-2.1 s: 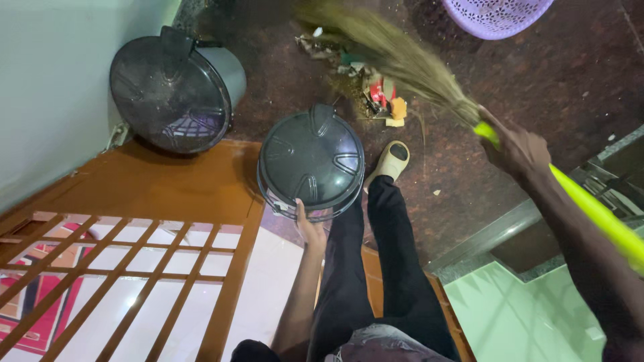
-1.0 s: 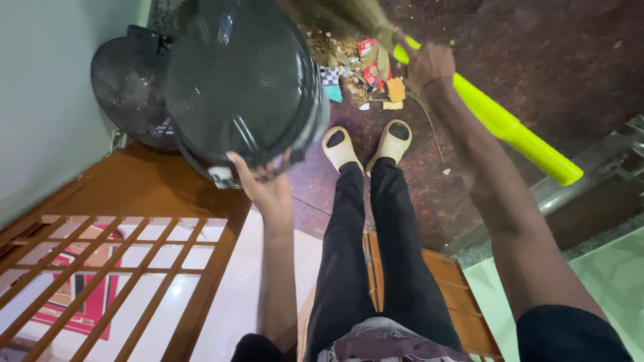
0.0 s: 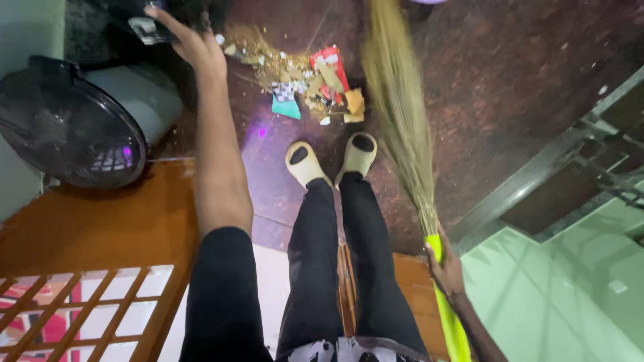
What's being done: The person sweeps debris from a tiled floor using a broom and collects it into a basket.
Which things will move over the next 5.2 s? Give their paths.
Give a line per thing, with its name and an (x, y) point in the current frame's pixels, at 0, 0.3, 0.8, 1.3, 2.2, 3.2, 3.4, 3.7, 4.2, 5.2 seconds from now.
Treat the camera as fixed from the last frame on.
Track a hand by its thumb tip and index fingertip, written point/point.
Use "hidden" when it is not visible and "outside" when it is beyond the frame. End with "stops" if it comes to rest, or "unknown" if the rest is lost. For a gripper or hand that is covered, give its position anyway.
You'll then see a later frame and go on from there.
grass broom with neon yellow handle: (427, 213) (390, 224) (467, 241) (544, 175) (459, 162) (392, 147) (396, 152) (395, 168) (448, 140) (381, 184)
grey dustbin with black lid: (161, 15) outside outside outside hidden hidden hidden hidden hidden hidden
purple plastic basket: (429, 2) (429, 2) (429, 2) outside (280, 178) (270, 181) (271, 180) (265, 185) (278, 186) (275, 200)
pile of wrappers and debris: (307, 80) (307, 80) (307, 80) (307, 80) (307, 80) (307, 80) (307, 80) (318, 129) (299, 133) (308, 154)
left hand: (182, 22)/(164, 12) (197, 39)/(230, 44) outside/(373, 15) (347, 59)/(346, 57) (276, 205)/(249, 216) (300, 174)/(252, 188) (301, 168)/(255, 183) (298, 168)/(255, 179) (295, 205)/(264, 213) (300, 199)/(269, 216)
right hand: (424, 243)/(438, 219) (395, 248)/(405, 227) (464, 281)/(480, 263) (529, 207)/(548, 191) (471, 193)/(476, 159) (412, 167)/(403, 138) (421, 169)/(408, 142) (429, 178)/(411, 155) (497, 155)/(468, 133) (414, 186)/(395, 168)

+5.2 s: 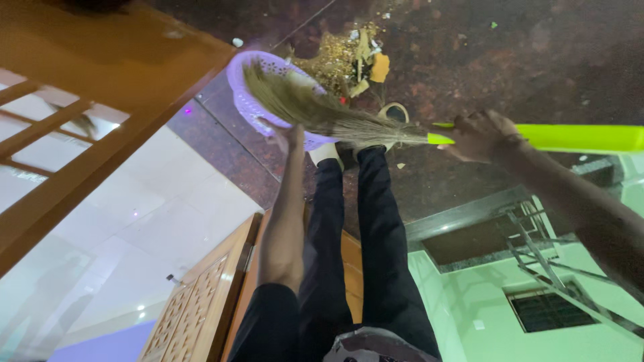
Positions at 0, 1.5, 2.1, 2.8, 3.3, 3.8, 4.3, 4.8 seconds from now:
grass broom with neon yellow handle: (408, 134) (434, 201) (467, 215) (354, 162) (360, 192) (389, 200) (285, 176) (396, 202)
purple plastic basket: (282, 101) (273, 121) (255, 169) (247, 214) (240, 217) (239, 225) (221, 239) (258, 208)
pile of wrappers and debris: (344, 65) (283, 109) (271, 143) (263, 194) (256, 197) (248, 205) (234, 219) (270, 187)
left hand: (299, 122)/(255, 124) (273, 156)/(250, 141) (250, 210)/(239, 197) (248, 245)/(242, 233) (244, 250)/(238, 237) (247, 260)/(240, 246) (233, 274)/(228, 261) (254, 240)/(249, 226)
right hand: (442, 148)/(430, 123) (461, 231)/(451, 205) (487, 247)/(488, 212) (359, 184)/(367, 163) (378, 209)/(389, 200) (408, 224)/(406, 198) (296, 202)/(301, 186) (419, 221)/(414, 198)

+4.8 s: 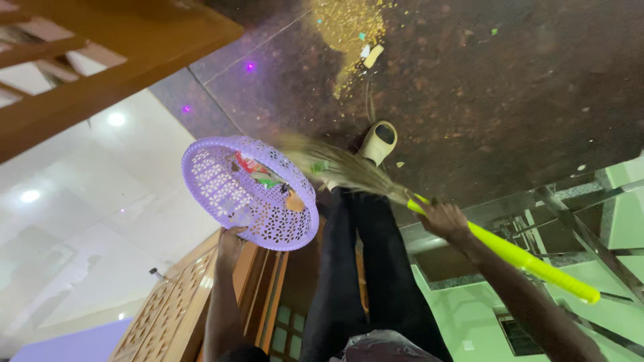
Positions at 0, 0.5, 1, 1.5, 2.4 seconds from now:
grass broom with neon yellow handle: (394, 192) (472, 103) (499, 35) (474, 68) (476, 71)
purple plastic basket: (251, 193) (284, 128) (301, 104) (315, 84) (313, 84)
pile of wrappers and debris: (265, 178) (292, 117) (301, 104) (317, 81) (313, 82)
left hand: (245, 226)/(240, 211) (275, 172)/(251, 161) (307, 137)/(276, 135) (315, 109)/(279, 111) (310, 113)/(293, 110)
right hand: (417, 212)/(413, 188) (499, 133)/(495, 102) (502, 61)/(510, 22) (496, 99)/(491, 64) (496, 101)/(495, 65)

